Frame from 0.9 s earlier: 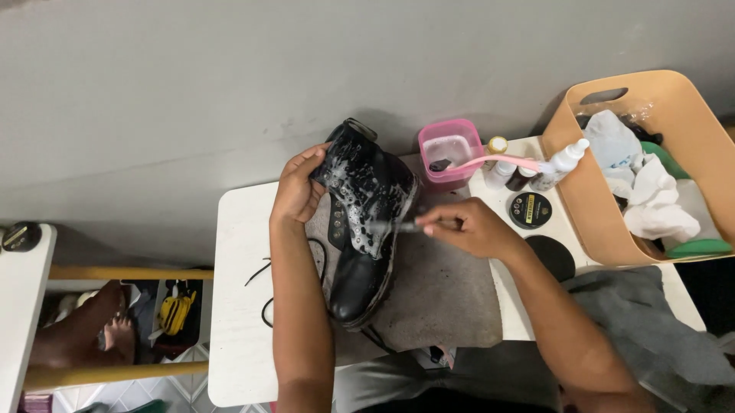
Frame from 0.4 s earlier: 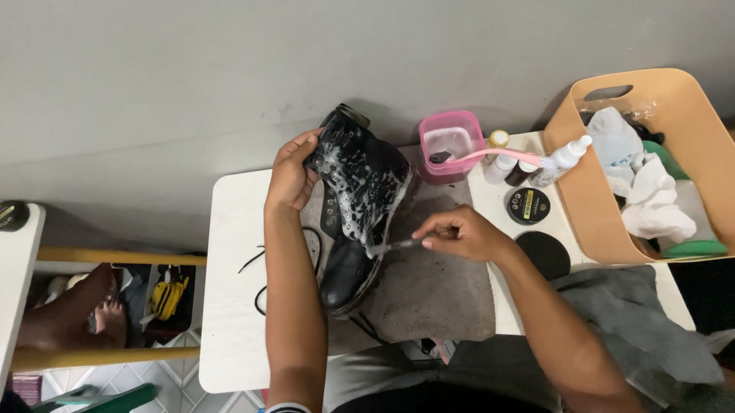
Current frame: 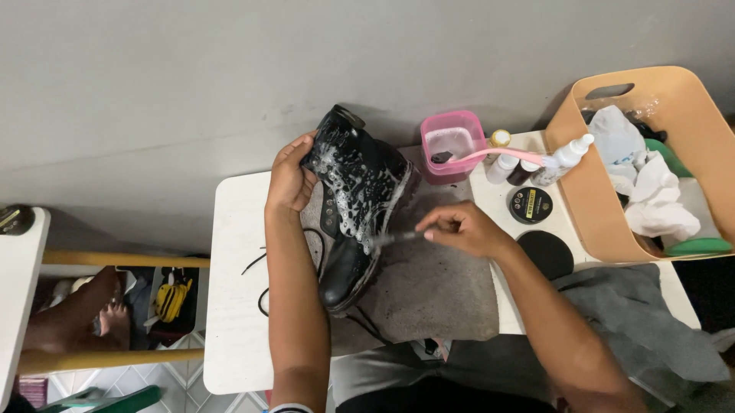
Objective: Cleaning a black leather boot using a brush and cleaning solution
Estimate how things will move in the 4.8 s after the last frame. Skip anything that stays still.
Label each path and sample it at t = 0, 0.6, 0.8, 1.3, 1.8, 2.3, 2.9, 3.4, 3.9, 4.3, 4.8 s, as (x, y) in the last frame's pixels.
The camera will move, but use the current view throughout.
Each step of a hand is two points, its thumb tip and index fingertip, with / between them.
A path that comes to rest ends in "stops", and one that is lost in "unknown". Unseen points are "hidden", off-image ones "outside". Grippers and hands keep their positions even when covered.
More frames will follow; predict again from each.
black leather boot: (356, 206) (351, 206) (353, 207) (351, 207) (352, 206) (351, 206) (357, 206) (364, 210) (367, 212) stops
gray translucent toothbrush: (409, 236) (413, 227) (414, 225) (419, 192) (424, 182) (421, 195) (432, 178) (441, 156) (461, 156) hidden hidden
left hand: (308, 139)/(321, 133) (305, 137)/(318, 131) (305, 137)/(319, 132) (306, 135)/(319, 130) (309, 134)/(321, 129) (307, 136)/(319, 129) (313, 141)/(324, 131) (321, 143)/(333, 132) (329, 143)/(341, 131) (327, 144)/(338, 132) (331, 145)/(344, 133)
right hand: (426, 234)/(420, 230) (429, 227)/(424, 224) (431, 225)/(427, 223) (435, 202)/(431, 199) (440, 193)/(435, 188) (437, 203)/(433, 202) (443, 187)/(440, 184) (460, 179)/(453, 169) (483, 174)/(481, 156) (549, 174)/(597, 140) (561, 172)/(584, 158)

